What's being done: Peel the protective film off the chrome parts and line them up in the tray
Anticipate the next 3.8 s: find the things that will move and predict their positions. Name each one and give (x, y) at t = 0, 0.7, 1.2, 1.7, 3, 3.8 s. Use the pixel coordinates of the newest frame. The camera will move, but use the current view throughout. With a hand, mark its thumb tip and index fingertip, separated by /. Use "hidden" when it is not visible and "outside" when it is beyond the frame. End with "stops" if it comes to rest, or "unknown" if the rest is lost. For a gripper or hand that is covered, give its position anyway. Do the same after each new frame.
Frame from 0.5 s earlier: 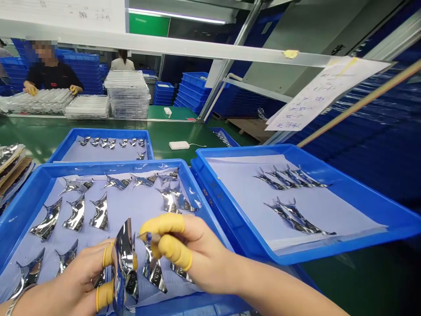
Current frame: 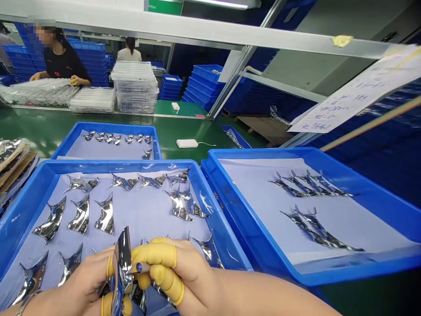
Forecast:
chrome curved part: (122, 268) (119, 277) (118, 272) (130, 276) (144, 288) (133, 275)
pen-like tool with blue end: (137, 268) (141, 274) (141, 252) (176, 225) (176, 250) (192, 211)
left hand: (123, 306)/(148, 274) (128, 295)/(134, 299) outside/(127, 314) (135, 313)/(146, 301) (132, 305)/(154, 280) (126, 311)/(144, 286)
right hand: (155, 273)/(127, 266) (158, 279)/(133, 264) (152, 258)/(134, 243) (169, 244)/(155, 229) outside/(156, 265) (170, 215)/(165, 217)

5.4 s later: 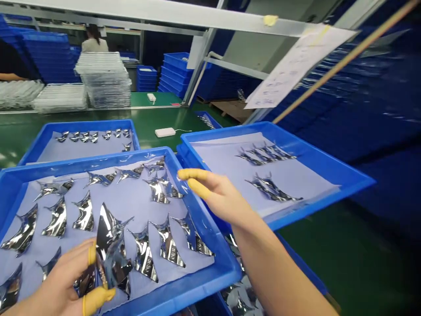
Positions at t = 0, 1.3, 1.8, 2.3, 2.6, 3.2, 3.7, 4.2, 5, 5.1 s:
chrome curved part: hidden (78, 213) (68, 218) (65, 217) (73, 219) (88, 218) (89, 226) (87, 231) (131, 196) (130, 192)
right hand: (182, 180)/(178, 177) (112, 220)/(120, 224) (101, 223)/(112, 230) (102, 220)/(116, 229) (102, 226)/(114, 234) (104, 230)/(105, 238) (97, 246)/(106, 249) (103, 253)/(112, 249) (134, 198)/(144, 197) (135, 205)/(145, 205)

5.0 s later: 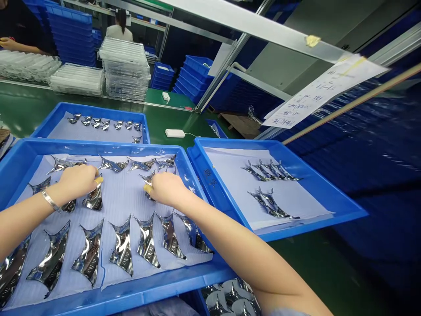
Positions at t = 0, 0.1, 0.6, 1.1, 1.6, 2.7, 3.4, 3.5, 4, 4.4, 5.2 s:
chrome curved part: (94, 195) (95, 196) (105, 225) (120, 221) (128, 224) (131, 217) (135, 208) (135, 207) (135, 206) (128, 212) (126, 212)
left hand: (102, 179)/(95, 178) (104, 178)/(96, 178) (109, 184)/(107, 190) (105, 196)/(114, 192) (120, 249)/(123, 235) (113, 231)/(127, 215) (116, 233)/(121, 241) (116, 236)/(120, 244) (111, 242)/(122, 239) (111, 249)/(122, 231) (114, 216)/(124, 219)
right hand: (145, 188)/(153, 189) (146, 195)/(155, 197) (122, 213)/(115, 215) (123, 241)/(129, 240) (129, 246)/(140, 237) (138, 221)/(142, 229) (142, 202)/(147, 211) (144, 196)/(148, 207) (141, 191)/(142, 203) (124, 209)/(127, 213) (131, 211)/(135, 216)

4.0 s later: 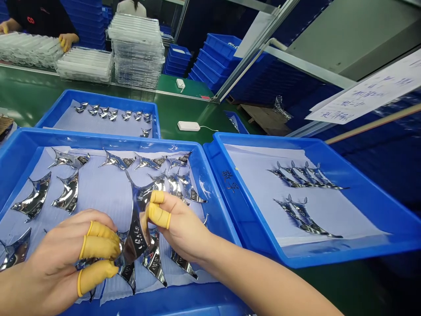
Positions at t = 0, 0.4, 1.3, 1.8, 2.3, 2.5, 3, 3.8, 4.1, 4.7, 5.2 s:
chrome curved part: (137, 224) (126, 230) (123, 238) (126, 234) (126, 229) (126, 230) (117, 236) (157, 194) (141, 192) stops
chrome curved part: (68, 192) (68, 192) (68, 192) (68, 192) (68, 192) (68, 192) (68, 192) (68, 192) (66, 191) (71, 196) (104, 258)
left hand: (107, 261)/(119, 265) (104, 277)/(119, 257) (110, 235)/(123, 237) (117, 227)/(119, 242) (104, 270)/(109, 267) (108, 272)/(114, 270) (105, 256)/(100, 260) (85, 191)/(85, 182) (67, 172)/(66, 170) (90, 177)/(80, 180) (97, 212)/(106, 216)
right hand: (146, 208)/(147, 217) (124, 224)/(128, 224) (130, 234)/(138, 236) (139, 227)/(126, 232) (129, 231)/(123, 235) (125, 232)/(119, 238) (120, 239)/(128, 239) (154, 184)/(156, 191) (136, 186)/(142, 184) (146, 221)/(150, 226) (109, 273)/(120, 258)

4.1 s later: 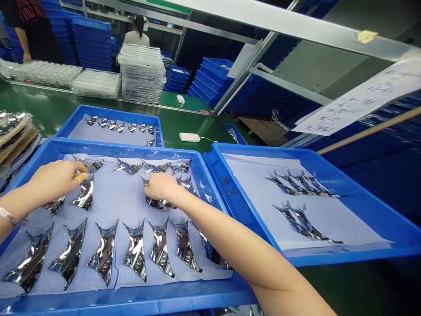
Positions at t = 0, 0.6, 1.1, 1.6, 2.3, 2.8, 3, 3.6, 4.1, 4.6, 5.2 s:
chrome curved part: (84, 192) (90, 195) (130, 237) (141, 235) (138, 232) (140, 241) (140, 244) (145, 223) (147, 221) (148, 219) (143, 230)
left hand: (86, 175)/(84, 174) (106, 179)/(98, 182) (128, 198)/(129, 205) (128, 225)/(138, 209) (133, 271)/(136, 233) (131, 246)/(143, 215) (131, 242)/(145, 216) (128, 246)/(143, 225) (127, 247)/(132, 252) (130, 242)/(140, 250) (122, 262)/(135, 256)
right hand: (144, 189)/(150, 188) (156, 218)/(159, 224) (136, 245)/(139, 242) (144, 254)/(154, 257) (145, 251)/(155, 254) (143, 247)/(144, 250) (144, 247)/(145, 251) (152, 235)/(151, 235) (163, 217)/(160, 223) (163, 209)/(163, 217) (147, 211)/(148, 223)

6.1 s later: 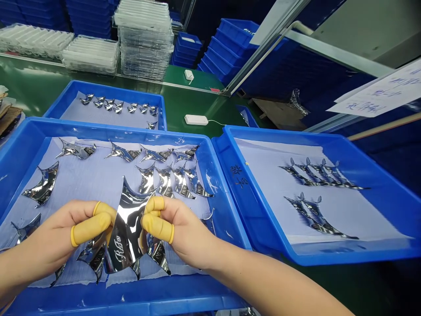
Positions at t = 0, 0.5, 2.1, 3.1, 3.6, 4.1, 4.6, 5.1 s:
chrome curved part: (128, 228) (127, 233) (125, 232) (129, 184) stops
chrome curved part: (43, 184) (43, 184) (43, 184) (37, 187) (49, 206) hidden (106, 253) (109, 235)
left hand: (109, 219)/(112, 238) (117, 220)/(119, 231) (111, 235)/(108, 247) (63, 162)/(55, 161) (74, 171)/(78, 172) (98, 201)/(109, 199) (104, 202)/(116, 203) (107, 211)/(116, 219)
right hand: (140, 219)/(146, 224) (141, 224)/(138, 228) (133, 231)/(137, 230) (122, 178)/(130, 177) (134, 207)/(132, 205) (118, 272)/(117, 270) (120, 267)/(122, 271) (123, 259)/(130, 270)

